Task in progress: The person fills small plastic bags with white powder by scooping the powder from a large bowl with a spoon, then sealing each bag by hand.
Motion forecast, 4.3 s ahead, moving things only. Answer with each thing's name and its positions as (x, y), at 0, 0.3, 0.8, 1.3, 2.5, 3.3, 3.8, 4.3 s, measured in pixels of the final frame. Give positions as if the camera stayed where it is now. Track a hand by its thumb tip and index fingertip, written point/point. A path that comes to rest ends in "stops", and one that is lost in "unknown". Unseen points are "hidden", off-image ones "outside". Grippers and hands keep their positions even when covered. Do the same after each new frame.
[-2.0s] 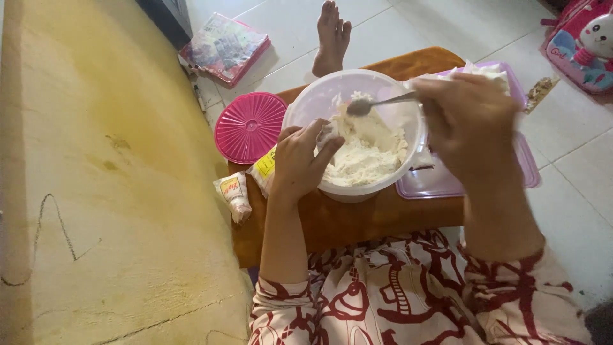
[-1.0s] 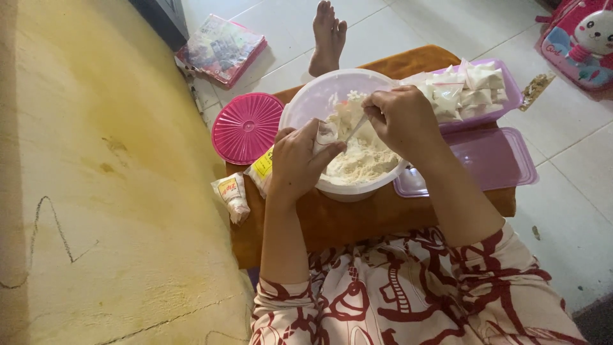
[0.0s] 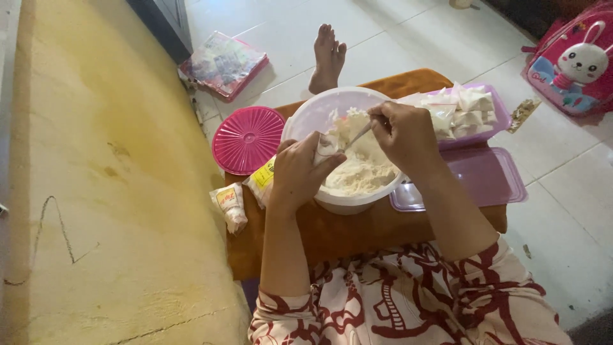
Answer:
long metal spoon: (361, 133) (373, 123) (408, 110) (378, 120) (351, 141) stops
left hand: (348, 159)/(320, 154) (344, 160)/(320, 153) (341, 162)/(321, 141) (346, 163)/(320, 142) (336, 152)/(319, 135) stops
right hand: (375, 120)/(369, 118) (407, 105)/(398, 96) (461, 83)/(458, 79) (421, 89)/(421, 83) (363, 130)/(361, 125) (365, 126)/(363, 123) (367, 125)/(364, 124) (369, 122)/(366, 122)

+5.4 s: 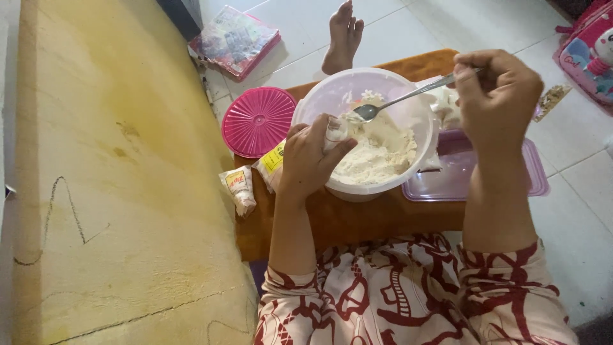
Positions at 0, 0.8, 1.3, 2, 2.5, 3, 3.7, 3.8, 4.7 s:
long metal spoon: (407, 96) (379, 124) (404, 97) (367, 127) (366, 127) (367, 125) stops
right hand: (462, 67)/(459, 61) (408, 105)/(414, 110) (458, 77)/(455, 88) (377, 115)/(377, 113) (379, 116)/(377, 112) (379, 114)/(376, 107) (380, 110)/(376, 104) (381, 108)/(376, 104) (387, 98)/(383, 99)

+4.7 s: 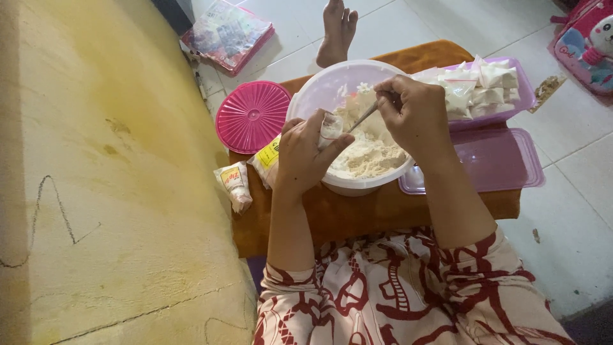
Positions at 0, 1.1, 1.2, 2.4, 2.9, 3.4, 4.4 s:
long metal spoon: (365, 116) (367, 115) (367, 115) (391, 100) (418, 90) (402, 92) (395, 93)
left hand: (352, 138)/(329, 121) (353, 139)/(328, 118) (353, 139)/(329, 117) (353, 137)/(330, 121) (355, 140)/(331, 122) (358, 144)/(333, 125) (344, 130)/(331, 114)
right hand: (383, 93)/(379, 93) (387, 92)/(381, 90) (387, 94)/(383, 91) (439, 70)/(435, 63) (483, 59)/(478, 55) (457, 52)/(453, 44) (433, 66)/(430, 62)

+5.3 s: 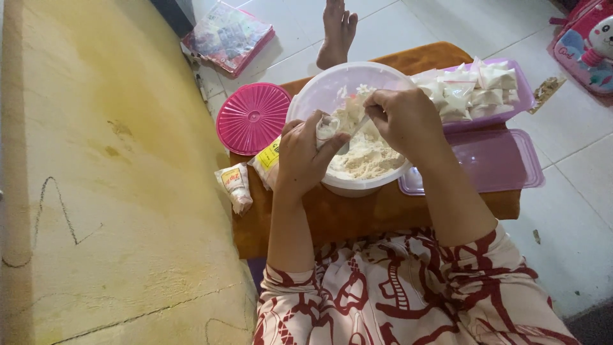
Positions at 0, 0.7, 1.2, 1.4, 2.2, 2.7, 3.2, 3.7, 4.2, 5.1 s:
long metal spoon: (359, 126) (361, 123) (362, 120) (362, 120) (362, 119) (390, 94) (414, 87) (375, 123) (398, 96) (359, 122)
left hand: (345, 134)/(325, 116) (347, 136)/(326, 122) (348, 138)/(326, 122) (348, 138)/(326, 121) (348, 136)/(324, 119) (348, 139)/(327, 121) (354, 142)/(332, 127) (356, 146)/(330, 123) (346, 134)/(329, 117) (351, 141)/(329, 127)
right hand: (373, 113)/(370, 108) (375, 110)/(371, 104) (379, 101)/(376, 99) (381, 100)/(376, 99) (381, 98)/(377, 96) (438, 66)/(437, 58) (482, 53)/(479, 45) (407, 105)/(415, 115) (456, 73)/(449, 83) (374, 108)/(374, 105)

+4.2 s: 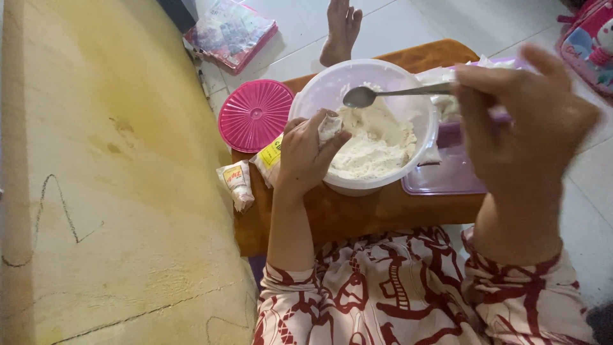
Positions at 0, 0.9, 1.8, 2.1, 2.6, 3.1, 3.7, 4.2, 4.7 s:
long metal spoon: (402, 92) (362, 119) (362, 118) (363, 114) (393, 92) (423, 78) (410, 87) (375, 123) (392, 104)
left hand: (348, 131)/(331, 114) (354, 138)/(332, 124) (352, 138)/(331, 123) (353, 138)/(331, 125) (355, 139)/(332, 119) (356, 139)/(333, 120) (358, 139)/(331, 120) (357, 137)/(333, 119) (353, 136)/(330, 117)
right hand: (462, 68)/(455, 79) (377, 104)/(377, 101) (379, 102)/(377, 97) (382, 93)/(381, 91) (439, 68)/(436, 62) (485, 53)/(483, 50) (479, 49)/(480, 45) (419, 121)/(425, 136) (403, 91)/(400, 74)

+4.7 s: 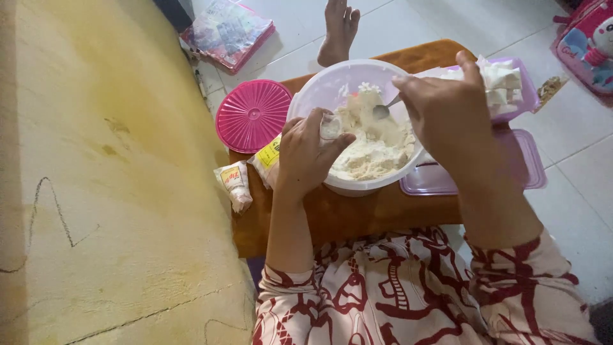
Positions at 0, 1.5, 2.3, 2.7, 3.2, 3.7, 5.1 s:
long metal spoon: (391, 104) hidden (380, 123) hidden hidden hidden hidden
small clear zip bag: (330, 127) (357, 95) (364, 104) (361, 110) (363, 116) (355, 113) (355, 112)
left hand: (353, 136)/(329, 117) (369, 118)/(347, 91) (351, 92)/(350, 90) (344, 104)/(344, 106) (344, 105)/(343, 108) (341, 98)/(344, 101) (340, 107)/(340, 92)
right hand: (402, 92)/(399, 75) (367, 98)/(373, 96) (376, 89)/(379, 94) (373, 92)/(375, 96) (373, 94)/(374, 97) (373, 94)/(372, 99) (369, 98)/(371, 98)

